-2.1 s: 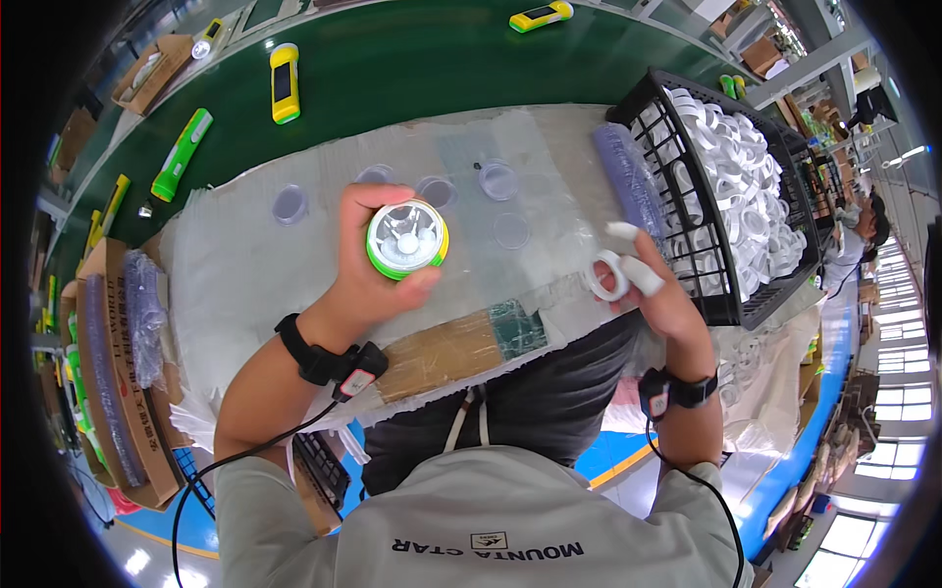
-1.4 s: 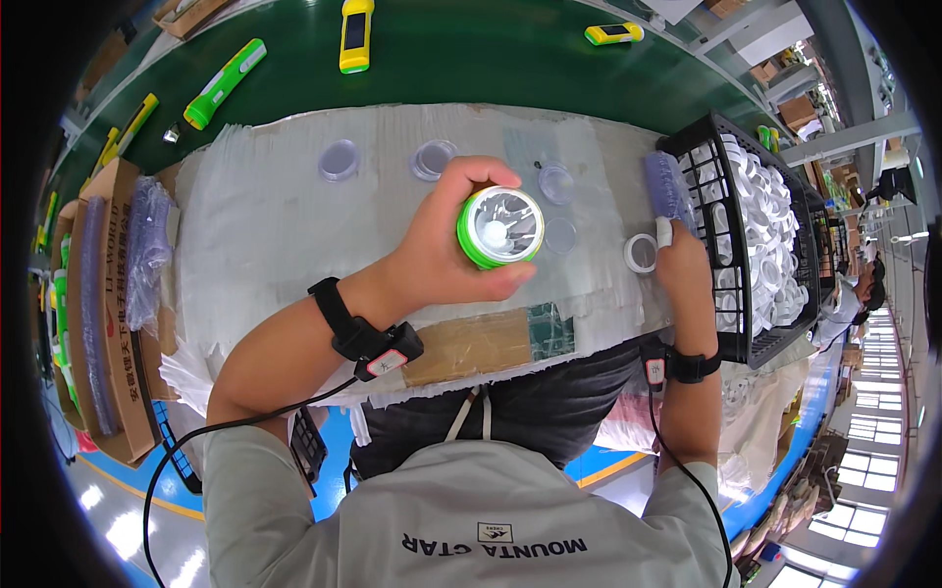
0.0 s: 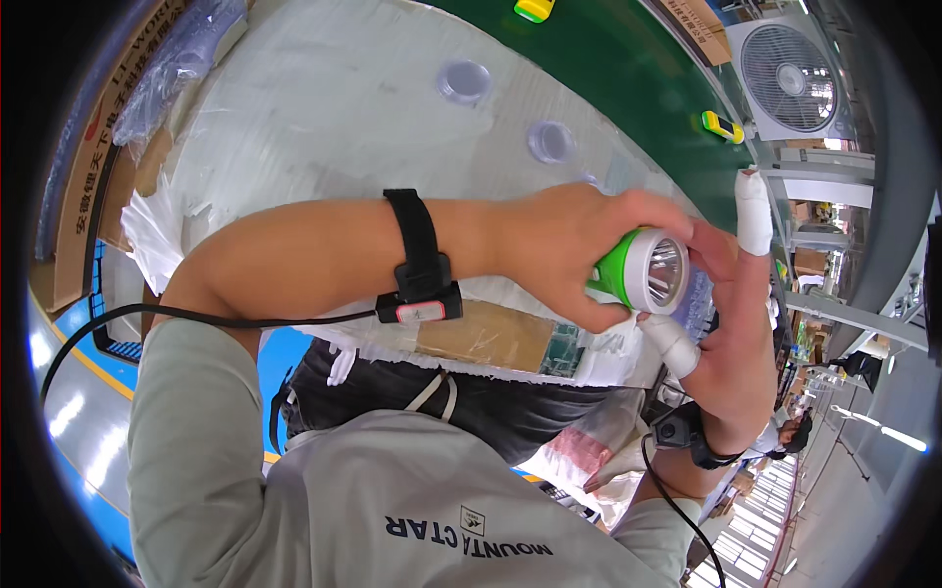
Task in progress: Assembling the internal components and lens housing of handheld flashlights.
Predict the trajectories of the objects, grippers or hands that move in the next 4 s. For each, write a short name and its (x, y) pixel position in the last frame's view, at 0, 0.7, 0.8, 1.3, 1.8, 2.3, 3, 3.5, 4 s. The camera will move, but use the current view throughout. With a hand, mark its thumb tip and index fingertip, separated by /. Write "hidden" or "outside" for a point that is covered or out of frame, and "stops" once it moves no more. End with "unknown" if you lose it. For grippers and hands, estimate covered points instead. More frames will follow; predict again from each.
green and yellow flashlight: (630, 269) (615, 268) (610, 267) (606, 269) (615, 284) (633, 300) (663, 328) (674, 497) outside
white plastic bezel ring: (658, 270) (663, 278) (665, 276) (662, 274) (671, 291) (683, 265) (720, 346) (752, 491) hidden
left hand: (622, 310)/(680, 239) (613, 297)/(659, 279) (613, 299)/(658, 279) (623, 299)/(665, 276) (625, 306)/(659, 286) (646, 307)/(675, 282) (589, 327)/(656, 282) (592, 471)/(613, 407) outside/(575, 577)
right hand: (650, 315)/(741, 180) (657, 311)/(678, 220) (641, 303)/(670, 238) (635, 259)/(689, 247) (633, 301)/(693, 255) (648, 266)/(682, 232) (714, 353)/(701, 291) (719, 428)/(712, 370) outside

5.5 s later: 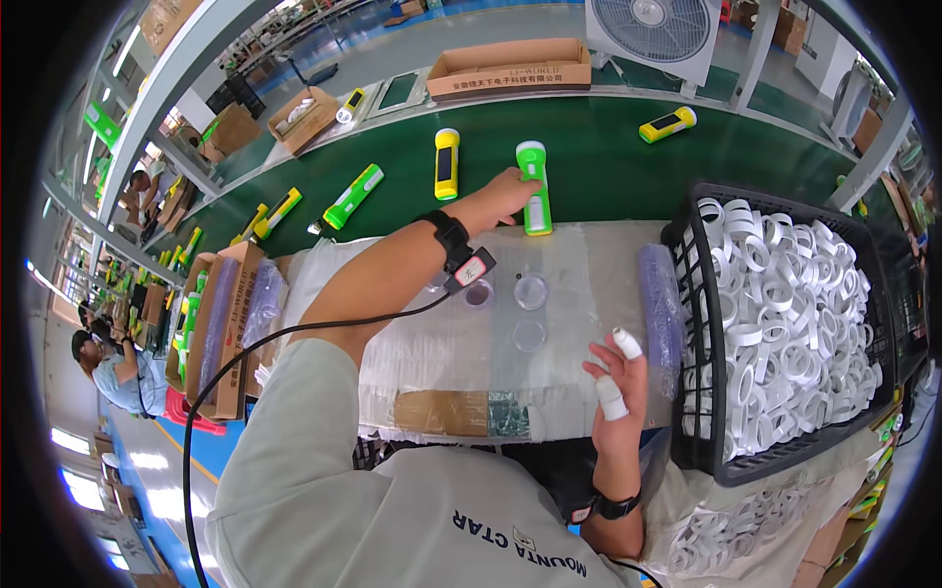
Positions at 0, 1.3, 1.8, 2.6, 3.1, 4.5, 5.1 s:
green and yellow flashlight: (534, 188) (486, 190) stops
white plastic bezel ring: (530, 150) (503, 151) stops
green and yellow flashlight: (352, 196) (461, 351) (474, 367) (498, 398) (523, 405) (495, 422) (460, 371)
silver reflector cup: (315, 229) (353, 362) (385, 371) (440, 386) (430, 383) (447, 399) (426, 379)
clear round lens: hidden hidden hidden hidden (602, 303) (449, 398) (432, 378)
left hand: (536, 181)/(519, 174) (369, 362)/(378, 332) (466, 440)/(481, 408) (461, 421)/(478, 372) (448, 425)/(461, 367) (454, 437)/(474, 392) (437, 415)/(445, 355)
right hand: (600, 376)/(621, 333) (422, 384)/(431, 334) (430, 410)/(433, 374) (582, 303)/(594, 285) (598, 307)/(610, 296) (444, 398)/(461, 322) (774, 380)/(790, 363)

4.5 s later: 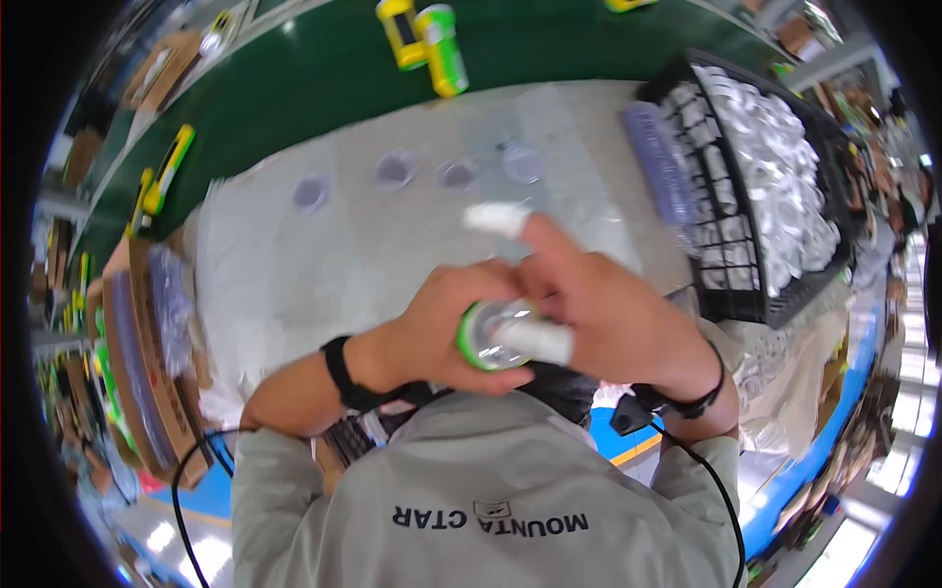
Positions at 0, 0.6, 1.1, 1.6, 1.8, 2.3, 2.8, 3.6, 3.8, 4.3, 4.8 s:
green and yellow flashlight: (493, 335) (462, 313) (468, 320) (484, 317) (483, 319) (488, 320) (476, 333) (506, 333) (508, 331) stops
silver reflector cup: (502, 334) (460, 313) (470, 318) (491, 318) (489, 318) (509, 315) (512, 319) hidden hidden hidden hidden
clear round lens: (506, 332) (460, 313) (470, 318) (491, 318) (489, 318) (512, 314) (513, 319) hidden hidden hidden hidden
white plastic bezel ring: hidden hidden (789, 188) (578, 235) (573, 236) (505, 320) (502, 325) (533, 321) (542, 326) (544, 322) (549, 332)
left hand: (519, 378)/(525, 309) (486, 361)/(466, 274) (491, 364)/(477, 280) (504, 363)/(494, 281) (504, 363)/(492, 279) (522, 356)/(473, 246) (485, 353)/(514, 316) (499, 353)/(527, 327) stops
right hand: (497, 334)/(480, 218) (762, 228)/(770, 213) (776, 210)/(781, 178) (579, 259)/(582, 198) (576, 263)/(582, 194) (543, 354)/(509, 196) (528, 360)/(454, 238) (530, 355)/(529, 288) (522, 343)/(533, 287) (514, 334)/(529, 268) (525, 354)/(517, 259)

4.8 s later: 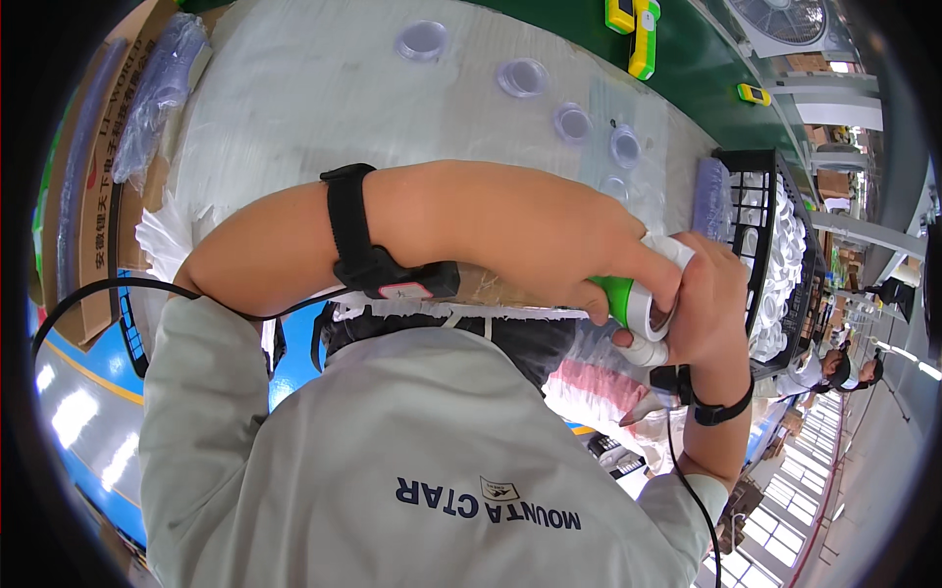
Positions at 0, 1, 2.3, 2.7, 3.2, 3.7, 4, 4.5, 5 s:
green and yellow flashlight: (618, 298) (642, 293) (640, 309) (613, 337) (602, 334) (605, 226) (585, 97) (655, 42) (655, 42)
white plastic bezel ring: (651, 310) (670, 287) (675, 283) (686, 362) (694, 340) (691, 267) (690, 161) (684, 19) (684, 19)
left hand: (602, 310)/(642, 301) (616, 334)/(645, 323) (627, 328)/(657, 312) (594, 381)/(658, 307) (597, 379)/(624, 327) (569, 254)/(630, 201) (553, 113)/(623, 88) outside outside
right hand: (608, 319)/(658, 237) (622, 310)/(677, 262) (630, 304)/(670, 271) (656, 396)/(708, 300) (726, 389)/(697, 293) (702, 304)/(722, 217) (642, 303)/(676, 258) (620, 325)/(639, 299) (650, 316)/(665, 300)

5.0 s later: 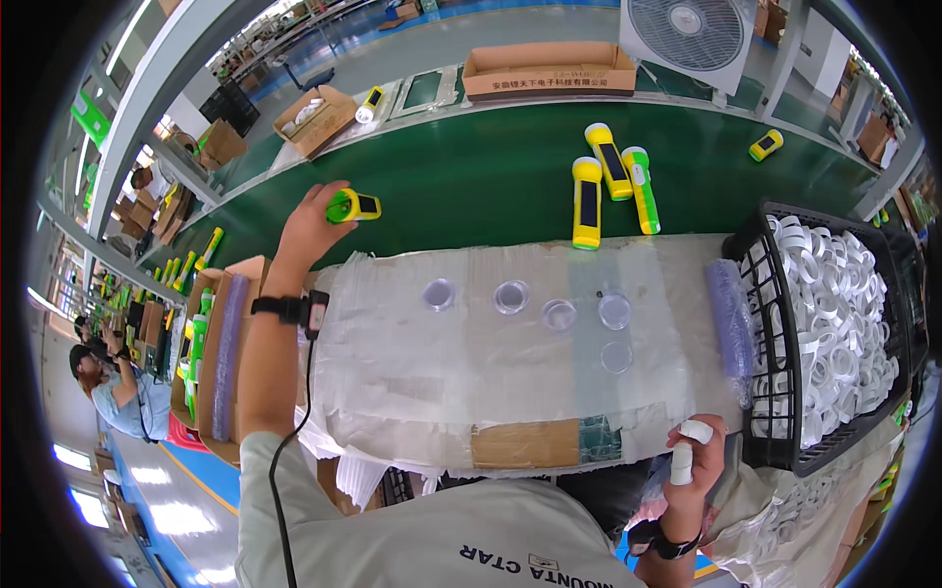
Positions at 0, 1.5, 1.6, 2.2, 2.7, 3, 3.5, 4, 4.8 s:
green and yellow flashlight: (353, 206) (533, 434) (535, 435) (554, 435) (551, 443) (552, 452) (549, 459) (555, 462) (573, 432)
silver reflector cup: hidden (534, 433) (537, 434) (557, 433) (549, 441) (557, 453) (557, 460) (564, 464) (581, 428)
clear round lens: (617, 356) (619, 357) (621, 360) (579, 440) (575, 451) (565, 445) (550, 457) (554, 459) (564, 431)
left hand: (351, 224)/(346, 186) (540, 461)/(572, 419) (541, 464)/(573, 419) (548, 473)/(571, 410) (535, 433)/(573, 405) (534, 466)/(575, 414) (553, 494)/(569, 430) (556, 495)/(573, 446) (578, 469)/(573, 398)
right hand: (673, 443)/(682, 425) (625, 360)/(637, 344) (627, 361)/(638, 347) (599, 428)/(626, 340) (588, 450)/(610, 348) (582, 452)/(600, 348) (571, 460)/(584, 356) (544, 457)/(565, 365) (553, 449)/(582, 356)

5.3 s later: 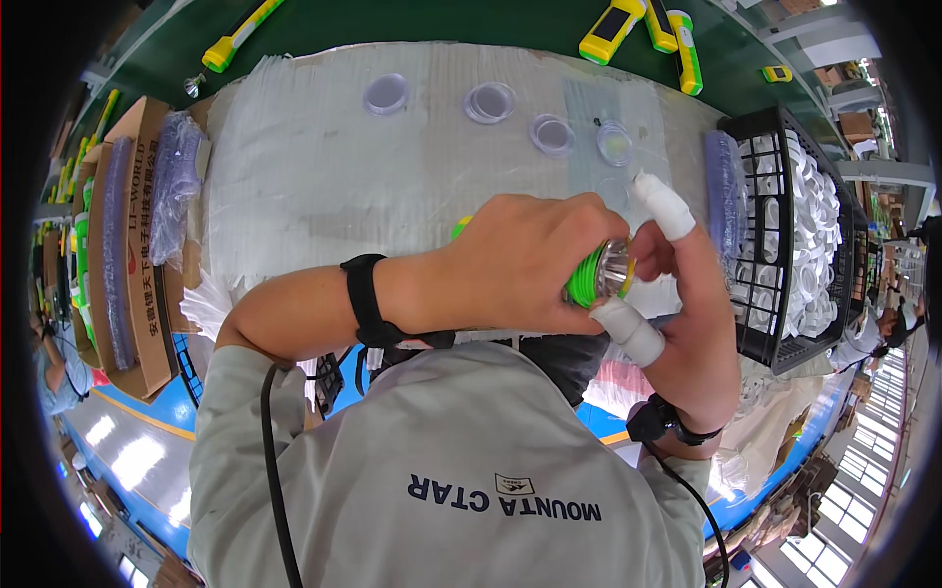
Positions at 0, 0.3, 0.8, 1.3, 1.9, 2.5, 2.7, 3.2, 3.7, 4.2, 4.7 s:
green and yellow flashlight: (586, 275) (584, 282) (577, 249) (566, 245) (571, 293) (598, 282) (582, 278) (570, 283) (565, 268) (565, 275) (564, 281)
silver reflector cup: (612, 270) (601, 281) (597, 249) (578, 243) (583, 298) (621, 294) (613, 282) (587, 285) (577, 271) (582, 279) (585, 288)
clear round lens: (624, 273) (632, 276) hidden hidden hidden hidden hidden hidden hidden hidden (593, 288)
left hand: (602, 306)/(621, 240) (598, 318)/(613, 244) (595, 302)/(602, 205) (576, 310)/(598, 199) (564, 322)/(605, 263) (606, 327)/(638, 261) (591, 329)/(629, 249) (567, 318)/(612, 251) (562, 297)/(596, 234) (556, 316)/(596, 242) (558, 330)/(596, 243)
right hand: (597, 311)/(640, 188) (603, 289)/(622, 190) (617, 314)/(599, 255) (647, 282)/(638, 218) (634, 347)/(629, 328) (617, 350)/(632, 323) (636, 344)/(633, 320) (662, 288)/(686, 206) (661, 250)/(661, 233) (626, 338)/(617, 263) (606, 270)/(651, 161)

